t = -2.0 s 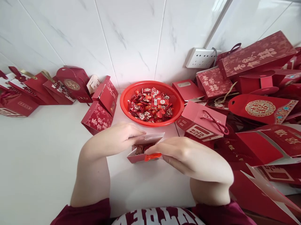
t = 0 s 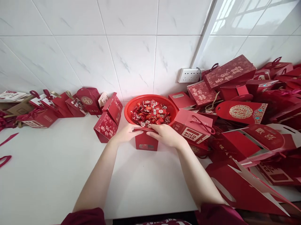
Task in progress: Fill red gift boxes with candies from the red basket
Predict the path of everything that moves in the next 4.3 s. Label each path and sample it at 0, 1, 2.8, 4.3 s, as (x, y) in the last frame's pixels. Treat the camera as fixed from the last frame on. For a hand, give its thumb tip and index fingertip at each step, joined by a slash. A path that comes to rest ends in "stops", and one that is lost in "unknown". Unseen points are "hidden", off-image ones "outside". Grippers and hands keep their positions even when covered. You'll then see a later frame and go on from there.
red tapered gift box with window: (147, 140) (147, 145) (96, 112) (96, 111)
red gift box with cord and square emblem: (193, 128) (193, 128) (193, 128) (188, 124)
left hand: (145, 132)/(148, 129) (144, 134)/(144, 134) (94, 113)/(94, 119) (151, 157)/(154, 147)
right hand: (150, 131)/(150, 134) (151, 135)/(148, 136) (144, 148)/(142, 149) (176, 123)/(187, 105)

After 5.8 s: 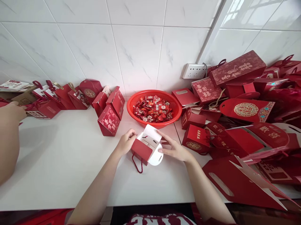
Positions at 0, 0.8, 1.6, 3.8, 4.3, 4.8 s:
dark red wrapped candy: hidden hidden hidden (154, 116) (165, 107) (161, 125)
left hand: (135, 137)/(135, 139) (138, 141)/(145, 133) (146, 143)/(145, 127) unknown
right hand: (160, 151)/(158, 130) (154, 168)/(148, 163) (156, 127)/(156, 130) (155, 122)/(152, 119) (160, 109)/(162, 109) (160, 126)/(156, 125)

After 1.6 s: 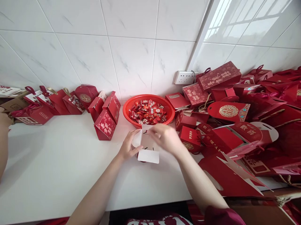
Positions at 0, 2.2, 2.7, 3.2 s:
dark red wrapped candy: hidden (149, 119) (159, 110) (155, 127)
right hand: (151, 129)/(151, 132) (151, 125)/(148, 122) (154, 113)/(156, 112) (155, 128)/(151, 127)

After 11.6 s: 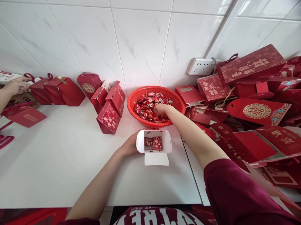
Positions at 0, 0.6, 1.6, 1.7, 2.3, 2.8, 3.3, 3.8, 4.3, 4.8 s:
red gift box with cord and square emblem: (154, 146) (152, 139) (155, 140) (155, 141) (155, 142) (155, 143) (154, 144) (152, 149) (103, 158) (80, 124)
left hand: (150, 151)/(150, 131) (150, 153)/(152, 130) (149, 142)/(143, 126) (149, 145)/(146, 128) (153, 148)/(152, 129) (157, 152)/(155, 130) (156, 150)/(159, 135) (158, 158)/(159, 142) (106, 164)/(100, 150) (81, 124)/(74, 117)
right hand: (159, 115)/(157, 113) (163, 118)/(161, 117) (167, 139)/(168, 128) (166, 138)/(168, 126) (165, 141)/(165, 126) (164, 141)/(162, 129) (161, 143)/(159, 127) (160, 145)/(154, 136) (165, 140)/(161, 135) (162, 143)/(158, 141)

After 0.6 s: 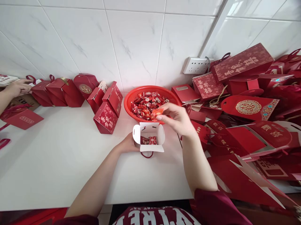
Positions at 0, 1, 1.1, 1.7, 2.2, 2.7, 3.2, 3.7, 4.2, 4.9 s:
red gift box with cord and square emblem: (149, 138) (151, 139) (152, 140) (152, 141) (151, 142) (151, 143) (148, 148) (100, 158) (77, 125) (83, 103)
left hand: (147, 151)/(148, 129) (145, 141)/(139, 125) (145, 143)/(142, 127) (149, 147)/(147, 128) (153, 151)/(151, 129) (152, 149)/(155, 133) (154, 156)/(155, 141) (103, 164)/(97, 150) (78, 125)/(71, 118) (90, 105)/(87, 100)
right hand: (157, 117)/(155, 115) (162, 137)/(163, 127) (162, 136)/(163, 125) (160, 139)/(160, 125) (159, 139)/(157, 127) (157, 142)/(155, 126) (156, 143)/(149, 135) (160, 138)/(157, 133) (158, 141)/(154, 139) (154, 140)/(149, 141)

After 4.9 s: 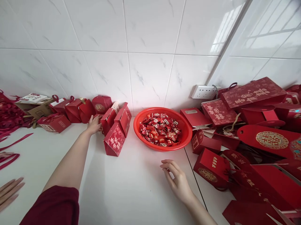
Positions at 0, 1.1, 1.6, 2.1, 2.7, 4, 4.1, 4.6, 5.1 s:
red gift box with cord and round gold emblem: (212, 169) (216, 165) (211, 163) (213, 160) (206, 155) (160, 180) (159, 183) (159, 185) (163, 187)
right hand: (167, 169)/(162, 168) (194, 173)/(195, 162) (190, 187)/(186, 176) (198, 170)/(204, 158) (203, 165)/(202, 145) (170, 184)/(166, 167) (168, 190)/(162, 173) (167, 193)/(159, 178) (168, 173)/(163, 162)

